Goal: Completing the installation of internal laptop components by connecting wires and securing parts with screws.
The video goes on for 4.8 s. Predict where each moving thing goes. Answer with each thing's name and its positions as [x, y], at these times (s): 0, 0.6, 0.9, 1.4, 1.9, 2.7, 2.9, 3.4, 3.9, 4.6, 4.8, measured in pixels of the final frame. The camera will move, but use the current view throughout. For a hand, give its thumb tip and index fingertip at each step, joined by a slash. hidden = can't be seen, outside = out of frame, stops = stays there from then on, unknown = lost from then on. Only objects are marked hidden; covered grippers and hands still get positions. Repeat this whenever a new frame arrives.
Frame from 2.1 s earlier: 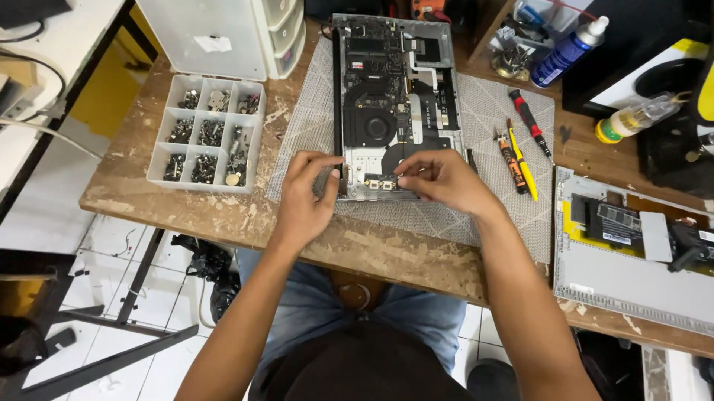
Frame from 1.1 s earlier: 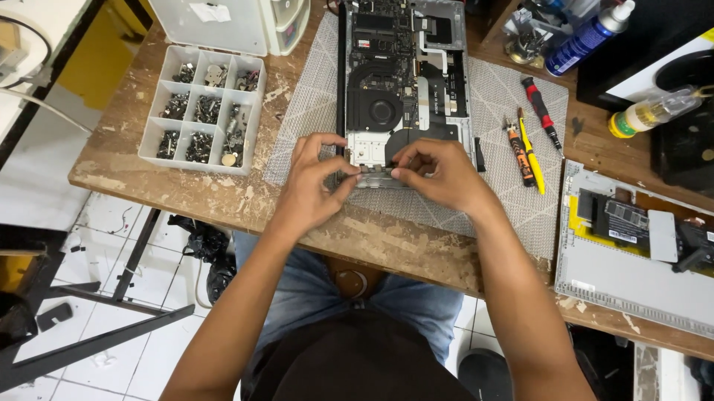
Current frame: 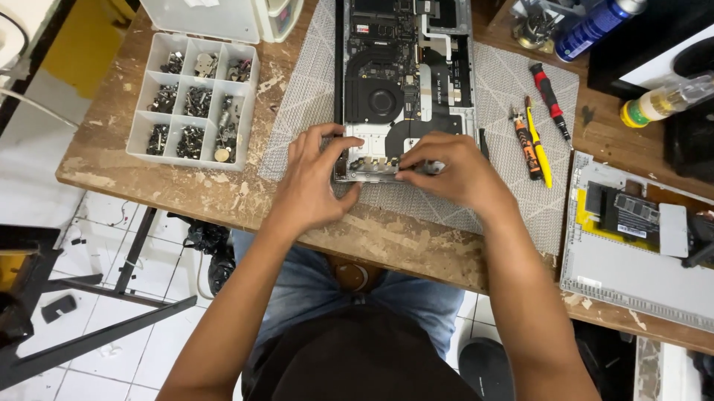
left hand: [350, 190]/[358, 144] [356, 189]/[351, 157] [357, 187]/[348, 143] [354, 189]/[355, 164] [353, 187]/[355, 166] [356, 190]/[356, 171] [345, 178]/[350, 139] [341, 175]/[345, 144] [343, 175]/[340, 112] [349, 179]/[334, 97] [349, 178]/[333, 95]
right hand: [401, 177]/[399, 169] [396, 181]/[390, 173] [406, 178]/[397, 169] [407, 185]/[396, 178] [404, 179]/[391, 168] [385, 175]/[379, 171] [385, 175]/[378, 172] [379, 172]/[373, 174] [377, 178]/[375, 178] stops

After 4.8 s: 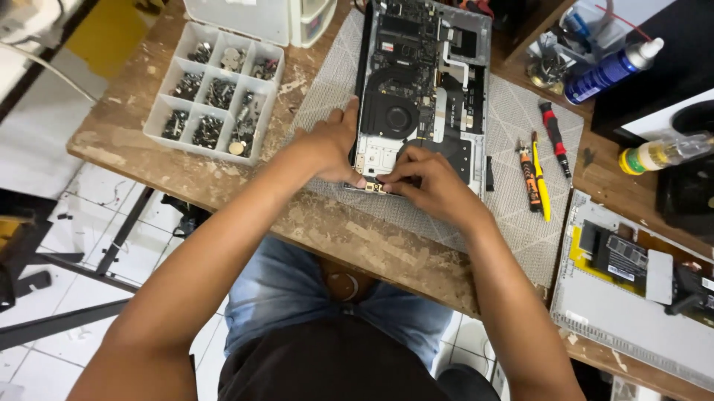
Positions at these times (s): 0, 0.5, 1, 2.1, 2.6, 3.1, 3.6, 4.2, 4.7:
small circuit board with ports: [376, 186] [387, 190] [387, 190] [395, 188] [400, 187] [388, 188] stops
orange and black screwdriver: [529, 177] [529, 177] [529, 177] [529, 177] [529, 177] [532, 159] [536, 139] [467, 145] [456, 136]
left hand: [359, 188]/[353, 106] [373, 153]/[351, 110] [365, 183]/[376, 179] [387, 195]/[385, 187] [396, 204]/[399, 186] [413, 180]/[408, 178] [366, 158]/[375, 154] [361, 190]/[370, 153] [356, 195]/[356, 151]
right hand: [384, 192]/[383, 190] [428, 145]/[415, 136] [416, 177]/[415, 170] [411, 189]/[411, 186] [417, 184]/[417, 179] [496, 153]/[514, 142] [530, 145]/[538, 141] [457, 154]/[472, 140] [454, 135]/[482, 111]

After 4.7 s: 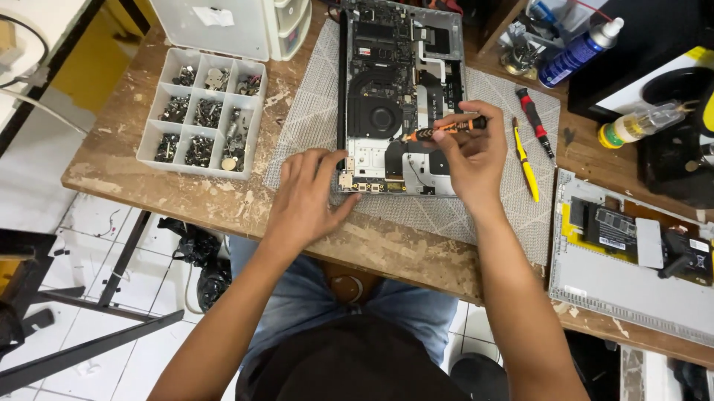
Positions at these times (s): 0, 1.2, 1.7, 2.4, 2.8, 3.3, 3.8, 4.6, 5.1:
orange and black screwdriver: [440, 130] [414, 150] [407, 155] [416, 146] [421, 140] [416, 136] [414, 132] [415, 138] [428, 130]
left hand: [351, 197]/[346, 155] [348, 183]/[355, 167] [346, 180]/[351, 172] [348, 169]/[357, 160] [353, 150]/[357, 141] [352, 135]/[358, 133] [352, 137]/[358, 136] [352, 148]/[358, 127] [339, 168]/[342, 156]
right hand: [438, 129]/[462, 104] [413, 148]/[432, 122] [405, 154]/[425, 130] [413, 146]/[436, 124] [424, 142]/[452, 127] [417, 136]/[440, 124] [416, 130]/[439, 120] [413, 139]/[440, 125] [427, 134]/[471, 103]

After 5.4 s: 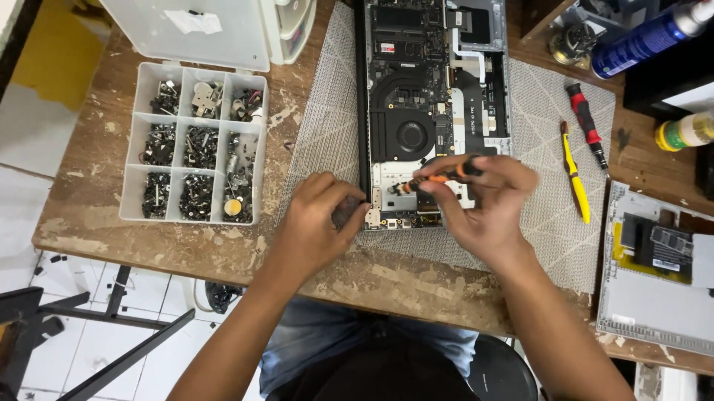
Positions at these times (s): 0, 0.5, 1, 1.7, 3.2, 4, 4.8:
orange and black screwdriver: [437, 178] [413, 172] [403, 173] [404, 174] [405, 181] [404, 184] [390, 185]
left hand: [364, 210]/[365, 201] [369, 214]/[365, 189] [369, 217]/[366, 193] [375, 229]/[374, 202] [371, 222]/[376, 206] [371, 219]/[376, 204] [371, 216]/[376, 199]
right hand: [429, 184]/[479, 157] [398, 177]/[434, 154] [394, 185]/[417, 157] [390, 187]/[421, 155] [388, 195]/[419, 162] [395, 198]/[417, 168] [402, 208]/[404, 168]

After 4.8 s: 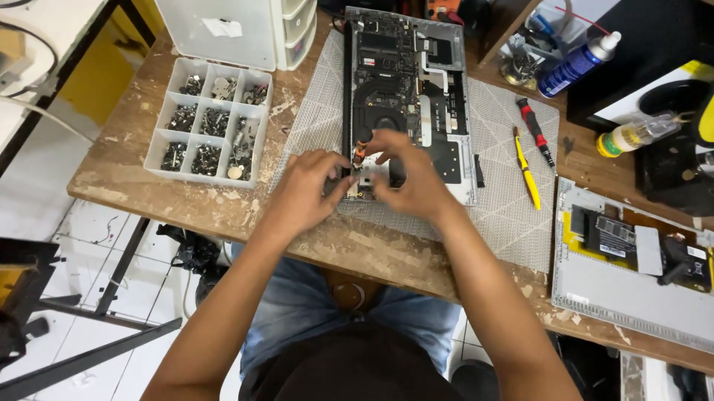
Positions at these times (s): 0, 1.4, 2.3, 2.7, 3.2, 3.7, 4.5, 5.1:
orange and black screwdriver: [361, 151] [416, 123] [404, 130] [397, 134] [400, 135] [394, 137] [393, 143] [390, 145]
left hand: [347, 182]/[352, 168] [355, 187]/[359, 174] [348, 181]/[352, 158] [348, 183]/[352, 173] [347, 188]/[352, 171] [346, 184]/[350, 177] [343, 177]/[345, 176] [352, 196]/[353, 178]
right hand: [373, 175]/[371, 134] [406, 132]/[446, 89] [393, 140]/[427, 95] [388, 145]/[413, 100] [394, 141]/[436, 90] [380, 152]/[423, 98] [377, 156]/[426, 110] [378, 157]/[417, 115]

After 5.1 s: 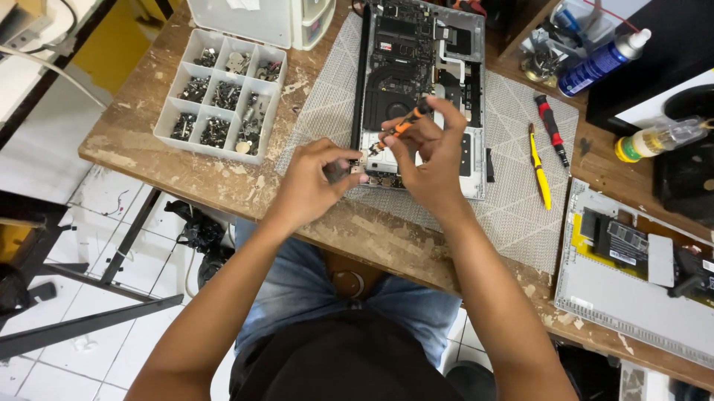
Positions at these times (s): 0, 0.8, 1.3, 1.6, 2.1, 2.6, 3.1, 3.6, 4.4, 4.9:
orange and black screwdriver: [400, 127] [376, 138] [378, 135] [379, 137] [377, 139] [375, 131] [387, 135] [427, 111] [424, 115] [411, 124]
left hand: [359, 177]/[360, 159] [357, 181]/[347, 168] [357, 183]/[344, 167] [354, 190]/[347, 160] [357, 195]/[352, 153] [359, 196]/[354, 149] [360, 194]/[359, 156] [367, 189]/[363, 164] [364, 173]/[363, 159] [354, 168]/[361, 162]
right hand: [388, 139]/[430, 96] [372, 153]/[389, 114] [367, 150]/[390, 118] [365, 152]/[394, 126] [356, 152]/[392, 120] [363, 150]/[386, 117] [372, 146]/[403, 112] [410, 124]/[455, 88] [409, 125]/[464, 85] [393, 136]/[452, 94]

